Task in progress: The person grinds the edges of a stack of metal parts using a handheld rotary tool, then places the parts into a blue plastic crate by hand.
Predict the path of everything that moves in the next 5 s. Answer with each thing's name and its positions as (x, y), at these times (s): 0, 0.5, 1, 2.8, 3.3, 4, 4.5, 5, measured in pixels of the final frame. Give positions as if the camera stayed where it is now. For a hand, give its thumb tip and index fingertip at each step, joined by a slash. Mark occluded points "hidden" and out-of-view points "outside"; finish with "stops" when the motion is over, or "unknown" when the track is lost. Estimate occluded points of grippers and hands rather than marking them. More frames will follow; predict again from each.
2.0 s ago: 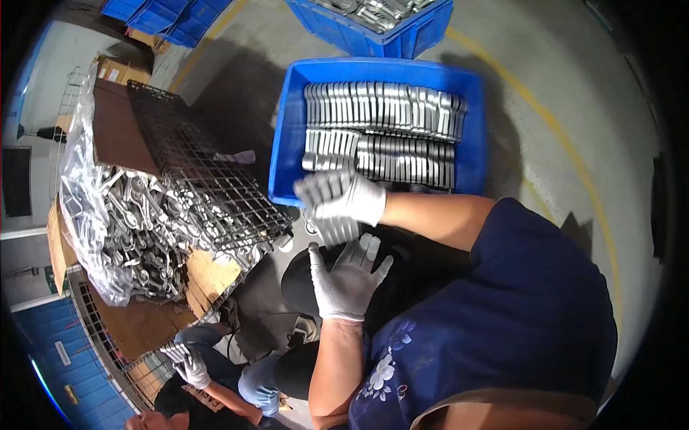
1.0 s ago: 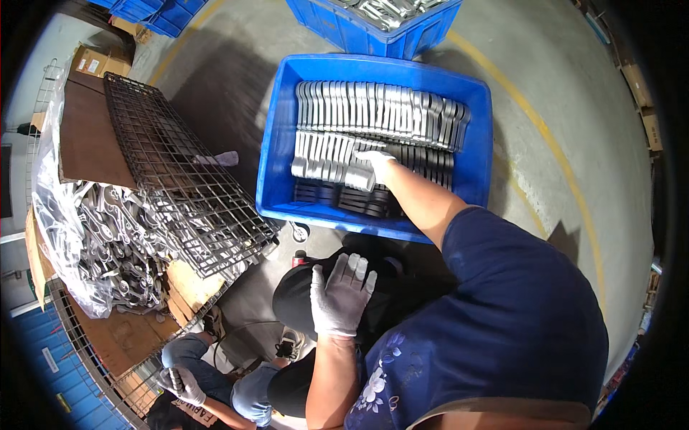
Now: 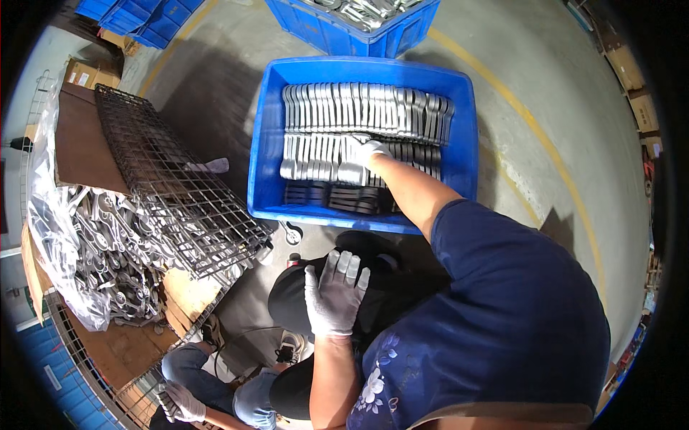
stack of silver metal parts: hidden hidden hidden (234, 389) (245, 392) (232, 420) (221, 402) (220, 388)
red pneumatic rotary grinder: (294, 260) (294, 260) (294, 260) (294, 260) (320, 239) (178, 357) (242, 388) (235, 387)
left hand: (307, 268)/(336, 256) (305, 274)/(333, 258) (237, 390)/(245, 342) (210, 399)/(216, 365) (233, 405)/(233, 372) outside/(209, 410) (214, 419)/(202, 393) (211, 408)/(200, 378)
right hand: (341, 146)/(362, 151) (367, 163)/(364, 160) (350, 154)/(346, 151) (275, 275)/(277, 271) (324, 244)/(326, 237) (189, 361)/(186, 350) (263, 402)/(245, 381) (252, 403)/(241, 382)

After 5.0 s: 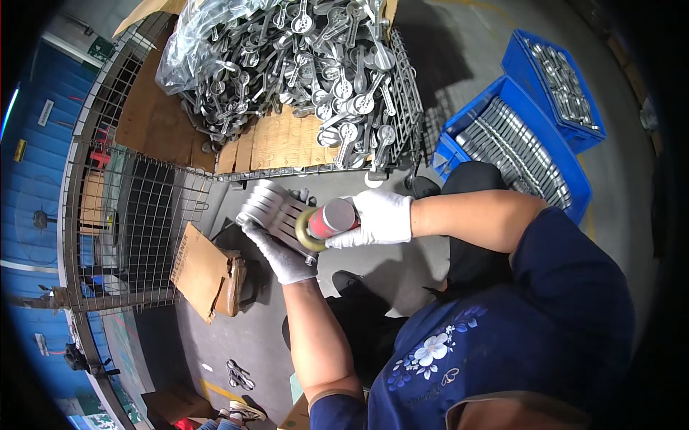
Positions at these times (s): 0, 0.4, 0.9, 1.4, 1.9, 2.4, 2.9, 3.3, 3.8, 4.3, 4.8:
stack of silver metal parts: (278, 218) (262, 230) (279, 219) (287, 219) (331, 230) (327, 230) (318, 234) (314, 234) (329, 235) (313, 231) (320, 238)
red pneumatic rotary grinder: (332, 220) (343, 241) (332, 215) (333, 198) (332, 192) (332, 197) (329, 206) (350, 179) (354, 184) (361, 186) (349, 195)
left hand: (240, 227)/(262, 192) (218, 242)/(239, 201) (238, 226)/(257, 188) (242, 219)/(272, 188) (284, 206)/(321, 186) (286, 210)/(314, 186) (302, 221)/(311, 196) (327, 214)/(311, 196) (288, 209)/(334, 201) (312, 228)/(304, 192) (332, 231)/(312, 204)
right hand: (332, 252)/(324, 228) (351, 268)/(340, 248) (335, 244)/(336, 210) (328, 231)/(337, 194) (323, 214)/(333, 185) (336, 216)/(336, 190) (335, 217)/(334, 196) (335, 209)/(329, 178) (337, 219)/(348, 190) (349, 212)/(358, 179) (349, 210)/(355, 190)

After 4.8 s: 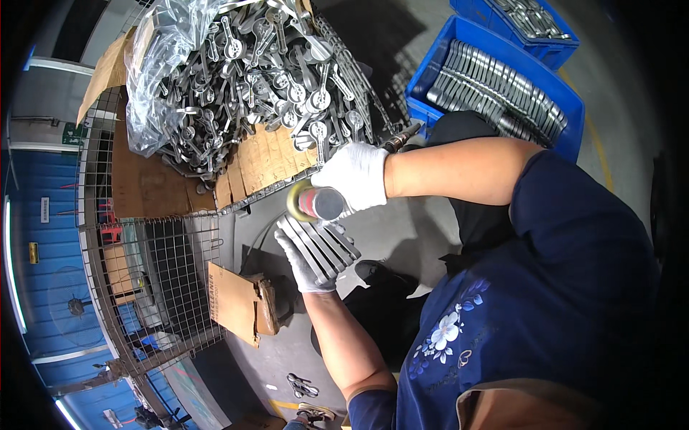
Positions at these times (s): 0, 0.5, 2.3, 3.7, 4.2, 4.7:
stack of silver metal parts: (319, 244) (318, 244) (337, 263) (308, 216) (318, 228) (323, 226)
red pneumatic rotary grinder: (318, 203) (319, 209) (329, 186) (326, 206) (318, 180) (312, 184)
left hand: (328, 233)/(301, 214) (274, 244)/(293, 213) (302, 256)/(310, 229) (272, 231)/(283, 208) (282, 230)/(296, 205) (280, 226)/(314, 195)
right hand: (330, 212)/(331, 191) (331, 228)/(335, 197) (334, 215)/(329, 200) (288, 195)/(290, 196) (306, 191)/(304, 193) (302, 198)/(300, 193)

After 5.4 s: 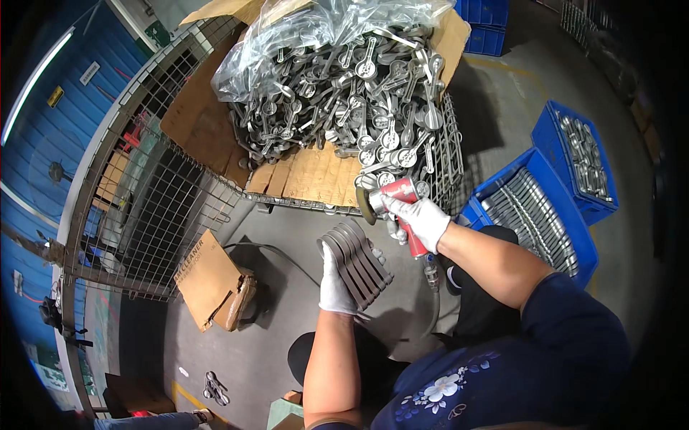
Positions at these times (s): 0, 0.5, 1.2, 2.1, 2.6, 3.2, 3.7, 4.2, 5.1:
stack of silver metal parts: (355, 264) (346, 282) (356, 297) (346, 297) (341, 303) (343, 305) (344, 300) (357, 314) (329, 283)
red pneumatic rotary grinder: (393, 199) (368, 265) (380, 217) (385, 248) (370, 269) (366, 272) (375, 246) (380, 250) (360, 283)
left hand: (318, 242)/(366, 237) (351, 258)/(363, 249) (371, 290)/(365, 266) (321, 272)/(358, 271) (358, 296)/(343, 287) (355, 298)/(342, 276) (321, 274)/(352, 266) (366, 302)/(367, 281) (302, 262)/(336, 256)
right hand: (383, 200)/(382, 211) (372, 288)/(378, 260) (373, 233)/(371, 223) (382, 271)/(395, 240) (375, 284)/(388, 262) (373, 288)/(382, 263) (368, 271)/(381, 241) (381, 272)/(384, 264) (354, 307)/(361, 281)

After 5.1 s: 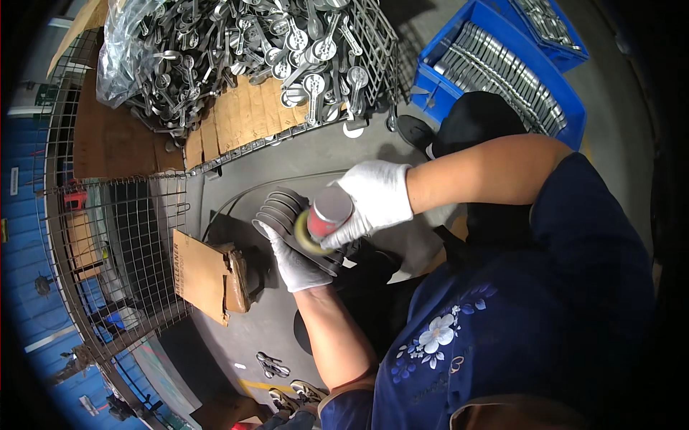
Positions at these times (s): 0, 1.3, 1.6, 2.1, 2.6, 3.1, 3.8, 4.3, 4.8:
stack of silver metal parts: (296, 229) (289, 233) (287, 234) (285, 236) (269, 245) (286, 235) (325, 218) (312, 220) (292, 215)
red pneumatic rotary grinder: (326, 217) (321, 209) (324, 217) (341, 235) (364, 248) (338, 152) (332, 177) (342, 197) (357, 212)
left hand: (255, 223)/(290, 194) (286, 230)/(263, 208) (250, 246)/(264, 202) (255, 236)/(259, 211) (232, 254)/(245, 211) (246, 248)/(268, 196) (281, 204)/(281, 181) (271, 206)/(292, 184) (260, 207)/(274, 184)
right hand: (332, 250)/(328, 212) (330, 243)/(337, 204) (333, 247)/(339, 202) (361, 248)/(358, 217) (383, 262)/(375, 233) (344, 188)/(345, 156) (349, 195)/(342, 159) (358, 215)/(357, 181) (377, 240)/(376, 199)

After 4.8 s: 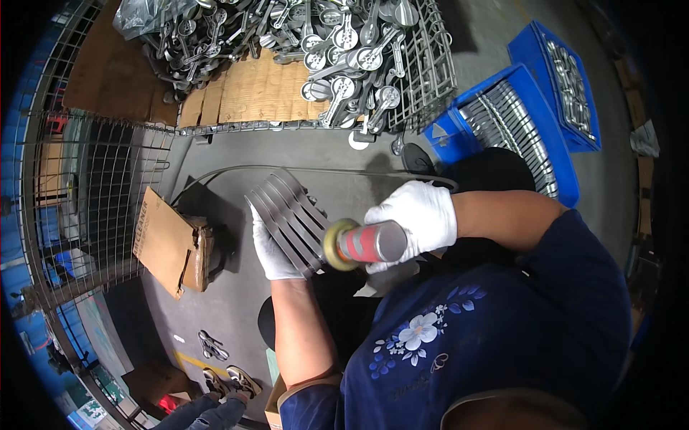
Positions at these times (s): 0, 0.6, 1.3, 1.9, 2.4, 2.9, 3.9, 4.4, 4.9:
stack of silver metal parts: (292, 221) (337, 231) (333, 218) (299, 228) (281, 213) (266, 212) (517, 191) (508, 183) (492, 179)
red pneumatic rotary grinder: (367, 243) (346, 201) (337, 147) (348, 190) (342, 182) hidden hidden hidden hidden
left hand: (260, 203)/(283, 184) (292, 192)/(334, 178) (295, 190)/(333, 184) (255, 214)/(285, 200) (255, 192)/(274, 179) (306, 180)/(304, 148) (506, 215)/(511, 221) (506, 196)/(512, 222) (502, 201)/(505, 218)
right hand: (378, 274)/(383, 232) (358, 224)/(363, 185) (334, 176)/(350, 151) (346, 203)/(350, 200) (323, 194)/(327, 188) (275, 238)/(256, 191) (515, 199)/(513, 177) (504, 175)/(496, 172) (490, 168)/(485, 168)

